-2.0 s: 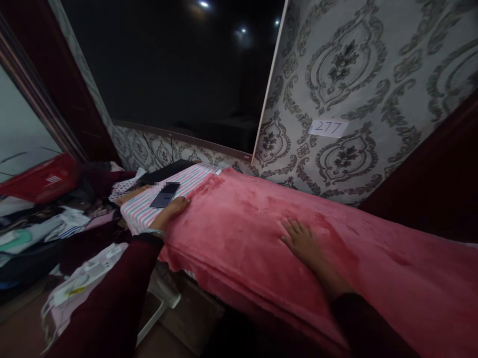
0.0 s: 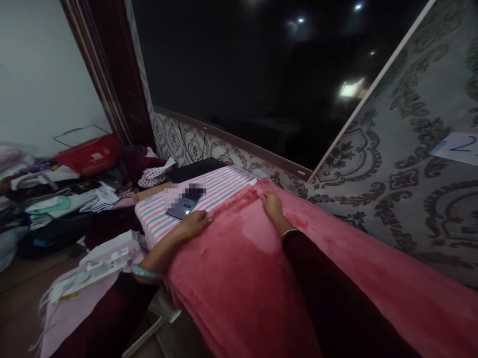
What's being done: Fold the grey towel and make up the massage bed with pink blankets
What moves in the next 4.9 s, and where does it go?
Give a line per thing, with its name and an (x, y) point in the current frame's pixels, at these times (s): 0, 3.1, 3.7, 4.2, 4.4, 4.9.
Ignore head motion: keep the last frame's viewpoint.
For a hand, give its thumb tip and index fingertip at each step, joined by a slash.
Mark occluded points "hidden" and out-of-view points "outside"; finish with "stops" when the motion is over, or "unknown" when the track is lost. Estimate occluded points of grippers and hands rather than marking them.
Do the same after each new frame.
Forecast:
pink fleece blanket: (321, 283) outside outside outside outside outside
left hand: (213, 218)/(206, 223) outside/(434, 346) outside unknown

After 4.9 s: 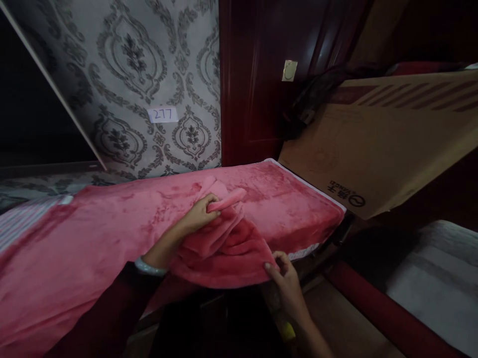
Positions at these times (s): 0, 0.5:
right hand: (265, 261)/(269, 261) (265, 253)/(254, 247)

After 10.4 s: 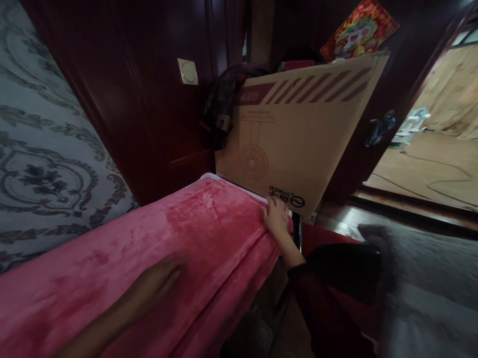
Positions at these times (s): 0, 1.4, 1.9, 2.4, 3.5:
pink fleece blanket: (112, 283) (183, 247) (169, 270) (155, 284) (99, 307)
right hand: (265, 207)/(267, 199) (254, 220)/(256, 208) unknown

